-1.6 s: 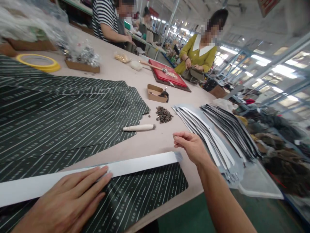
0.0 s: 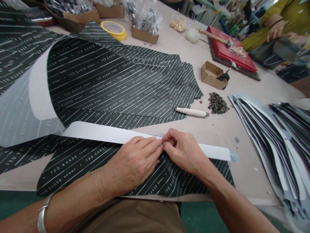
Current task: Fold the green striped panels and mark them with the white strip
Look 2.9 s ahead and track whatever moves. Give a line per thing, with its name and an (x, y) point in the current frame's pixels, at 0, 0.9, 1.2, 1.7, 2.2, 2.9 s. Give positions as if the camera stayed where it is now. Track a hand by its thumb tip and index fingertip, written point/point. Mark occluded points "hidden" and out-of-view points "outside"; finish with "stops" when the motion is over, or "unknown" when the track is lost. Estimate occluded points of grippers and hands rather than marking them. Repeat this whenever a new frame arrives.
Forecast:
green striped panel with white strip: (145, 167) (143, 168) (140, 167) (134, 163) (136, 165) (139, 167)
white-handled hand tool: (191, 112) (194, 145) (190, 145) (190, 143) (190, 162) (154, 125)
left hand: (159, 158)/(164, 148) (158, 158)/(165, 151) (159, 156)/(166, 149) (157, 156)/(165, 148) (158, 157)/(161, 153) (153, 154)/(160, 150)
right hand: (168, 144)/(163, 144) (226, 126)/(218, 139) (220, 122)/(211, 146) (210, 120)/(209, 141) (165, 148)/(177, 167) (120, 120)/(147, 138)

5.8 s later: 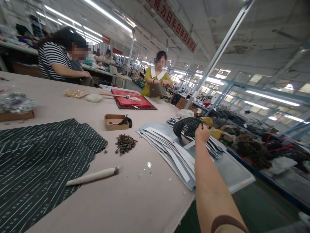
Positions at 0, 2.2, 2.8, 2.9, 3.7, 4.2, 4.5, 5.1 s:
green striped panel with white strip: (190, 129) (158, 149) stops
right hand: (198, 125)/(202, 125) (107, 155)/(109, 152) (110, 155)/(111, 159) (111, 154)/(111, 157) (114, 155)/(124, 149) outside outside outside

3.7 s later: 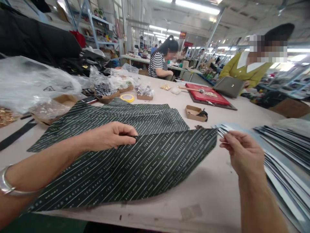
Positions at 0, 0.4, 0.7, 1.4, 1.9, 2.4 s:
green striped panel with white strip: (133, 167) (135, 202) (147, 204) (148, 205) (148, 204) (149, 207)
left hand: (138, 142)/(133, 144) (152, 165)/(152, 167) (153, 172)/(152, 173) (156, 173)/(156, 175) (155, 173)/(157, 174) (157, 174)/(155, 178)
right hand: (223, 135)/(226, 135) (198, 173)/(197, 169) (163, 172)/(160, 172) (162, 172)/(159, 173) (162, 173)/(159, 173) (165, 177)/(162, 178)

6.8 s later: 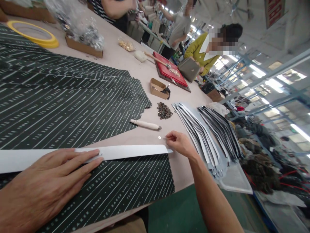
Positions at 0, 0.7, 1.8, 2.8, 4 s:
green striped panel with white strip: (104, 184) (70, 196) (72, 198) (70, 200) (75, 194)
white-handled hand tool: (146, 125) (146, 125) (157, 118) (127, 144) (84, 142)
left hand: (81, 173)/(104, 163) (89, 175)/(98, 166) (90, 172)/(101, 160) (87, 174)/(101, 160) (91, 174)/(95, 170)
right hand: (171, 142)/(167, 139) (102, 155)/(99, 153) (152, 115)/(156, 112) (129, 122)/(133, 143) (45, 132)/(80, 150)

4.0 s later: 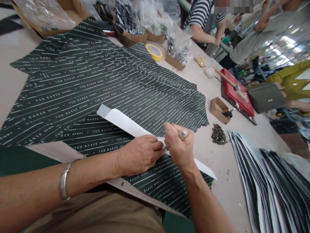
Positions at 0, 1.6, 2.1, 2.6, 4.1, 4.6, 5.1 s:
green striped panel with white strip: hidden (189, 94) (189, 94) (189, 94) (138, 98) (139, 91) (144, 89)
white-handled hand tool: (178, 138) (207, 144) stops
right hand: (167, 123)/(176, 143) outside (263, 168)/(266, 168) (213, 141)/(210, 140) (226, 161)/(220, 159) (214, 166)/(209, 163) (215, 167)/(210, 164)

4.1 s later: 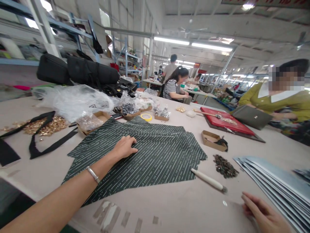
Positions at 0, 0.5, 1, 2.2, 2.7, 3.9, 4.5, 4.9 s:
green striped panel with white strip: (140, 152) (140, 147) (141, 147) (174, 218) outside outside outside outside
left hand: (137, 148)/(135, 143) (134, 146)/(134, 146) (129, 148)/(128, 150) (156, 172)/(149, 175) (165, 202)/(164, 201) (168, 207)/(170, 207) (169, 210)/(168, 213) (172, 209)/(169, 214)
right hand: (245, 198)/(243, 198) (233, 208)/(231, 207) (234, 209)/(232, 209) (272, 208)/(276, 211) (184, 204)/(183, 205) (175, 208)/(172, 199) (181, 216)/(175, 211) (180, 212)/(176, 215)

